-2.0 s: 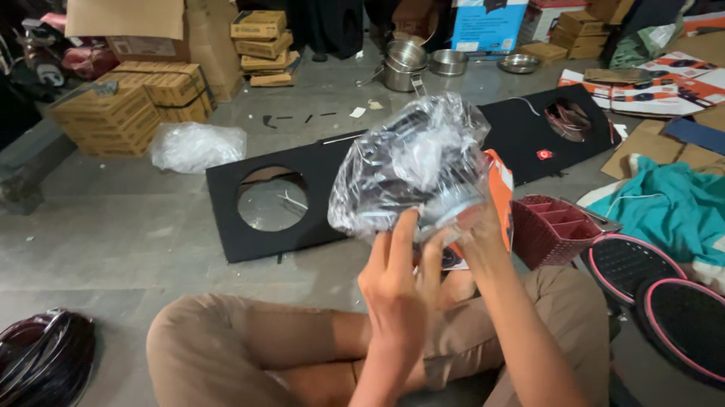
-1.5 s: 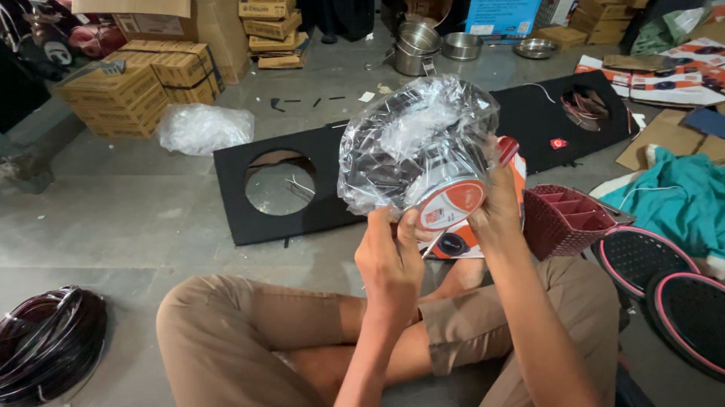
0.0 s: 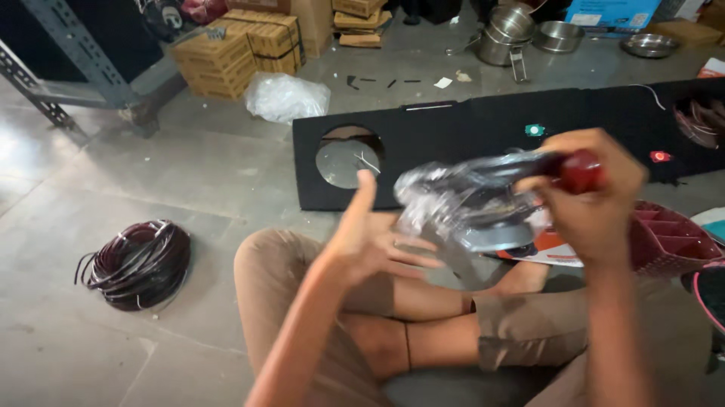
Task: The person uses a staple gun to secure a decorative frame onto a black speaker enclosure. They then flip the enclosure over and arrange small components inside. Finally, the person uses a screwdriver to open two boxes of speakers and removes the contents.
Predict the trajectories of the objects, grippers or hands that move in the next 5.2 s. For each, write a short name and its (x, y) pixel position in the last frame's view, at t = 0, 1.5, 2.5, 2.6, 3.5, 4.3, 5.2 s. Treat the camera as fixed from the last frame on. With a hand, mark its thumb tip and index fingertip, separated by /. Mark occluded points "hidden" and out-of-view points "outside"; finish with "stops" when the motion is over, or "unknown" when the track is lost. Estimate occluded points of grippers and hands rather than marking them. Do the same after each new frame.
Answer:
plastic-wrapped speaker: (476, 203) (347, 164) stops
red-handled screwdriver: (572, 175) (460, 220) (438, 217) (458, 206) (601, 193) (535, 188) (543, 190)
orange and white speaker box: (538, 240) (538, 240) (538, 240) (538, 240) (525, 193) (444, 173) (478, 185)
left hand: (357, 179)/(411, 219) (336, 176)/(317, 193) (441, 251)/(437, 226) (447, 255)/(438, 227) (480, 213)/(452, 213) (426, 196)/(411, 156) (445, 176)/(427, 152)
right hand: (518, 178)/(550, 158) (447, 204)/(445, 212) (426, 210)/(428, 223) (447, 196)/(446, 213) (598, 187)/(603, 198) (529, 186)/(528, 178) (548, 195)/(551, 185)

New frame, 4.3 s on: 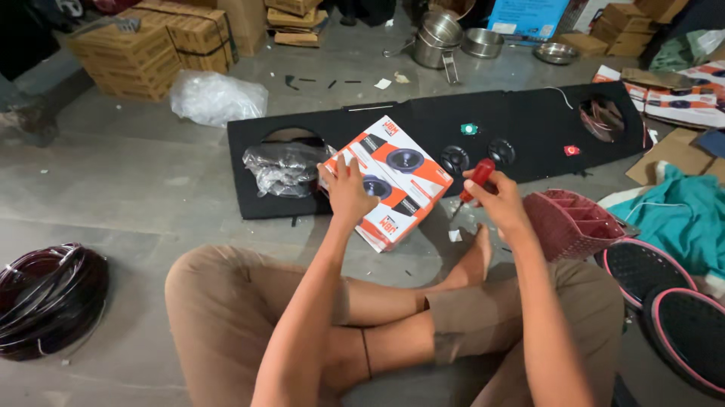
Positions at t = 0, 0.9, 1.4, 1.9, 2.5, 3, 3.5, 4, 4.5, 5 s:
red-handled screwdriver: (472, 187) (479, 188) (464, 197) (431, 160) (411, 164) (440, 199) (467, 249) (472, 259) (471, 264) (469, 255)
orange and white speaker box: (386, 182) (407, 192) (403, 189) (404, 190) (403, 190) (411, 189) stops
left hand: (372, 201)/(354, 162) (389, 180)/(369, 157) (381, 156)/(360, 153) (367, 150)/(357, 153) (370, 153)/(358, 155) (375, 155)/(360, 156) (371, 155)/(356, 155) (365, 150)/(356, 155) (365, 147)/(360, 154) (370, 151)/(361, 155)
right hand: (466, 185)/(465, 177) (484, 192)/(486, 182) (467, 202)/(464, 194) (425, 167)/(426, 152) (417, 170)/(408, 157) (448, 207)/(434, 191) (470, 260)/(463, 244) (477, 267)/(467, 260) (475, 260)/(464, 255) (468, 258)/(467, 243)

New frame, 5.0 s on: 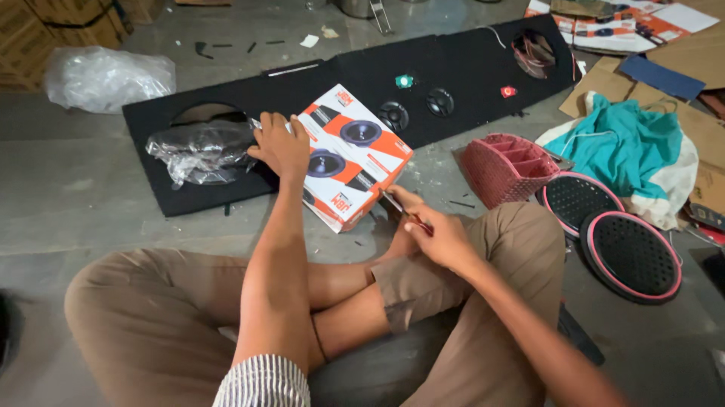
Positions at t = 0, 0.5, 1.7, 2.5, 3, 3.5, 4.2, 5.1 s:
red-handled screwdriver: (411, 217) (398, 224) (404, 212) (391, 189) (367, 196) (373, 176) (270, 61) (342, 58)
orange and white speaker box: (347, 157) (347, 158) (346, 154) (343, 157) (336, 174) (334, 174) (332, 176) (346, 176)
left hand: (294, 118)/(285, 124) (296, 120)/(283, 125) (292, 122)/(281, 125) (294, 127)/(280, 130) (299, 157)/(277, 159) (292, 158)/(275, 163) (290, 168)/(277, 167) (281, 156)/(294, 164)
right hand: (410, 221)/(408, 205) (399, 220)/(398, 222) (404, 213)/(402, 216) (388, 201)/(393, 182) (366, 211)/(372, 192) (377, 185)/(384, 160) (263, 45)/(270, 1) (346, 38)/(370, 3)

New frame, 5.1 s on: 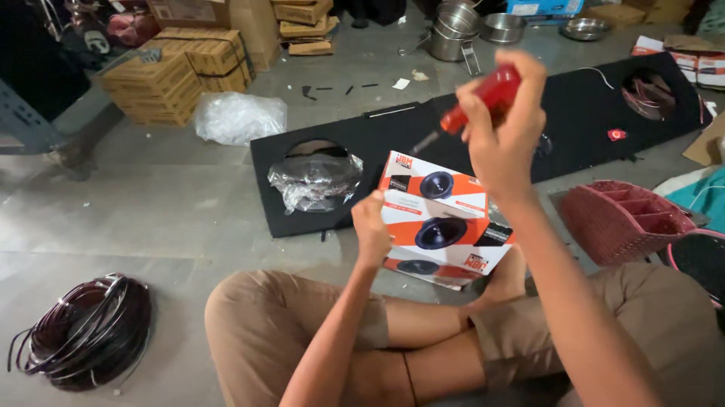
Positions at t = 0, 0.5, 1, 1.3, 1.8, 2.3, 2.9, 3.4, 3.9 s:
red-handled screwdriver: (459, 115) (535, 200) (523, 221) (518, 231) (510, 245) (505, 245) (501, 244) (563, 188) hidden
orange and white speaker box: (438, 219) (421, 231) (433, 238) (422, 238) (421, 227) (431, 210) (431, 209) (447, 197) (446, 202)
left hand: (378, 197)/(387, 205) (357, 236)/(360, 212) (391, 240)/(398, 229) (454, 279)/(463, 247) (478, 279)/(474, 272) (383, 241)/(394, 236) (453, 268)/(421, 210) (445, 268)/(419, 208) (442, 268)/(417, 209)
right hand: (466, 98)/(494, 67) (543, 164)/(563, 145) (446, 233)/(456, 196) (442, 232)/(445, 197) (436, 216)/(427, 195) (464, 198)/(478, 169) (468, 197)/(470, 177) (520, 166)/(509, 151) (511, 172)/(517, 165)

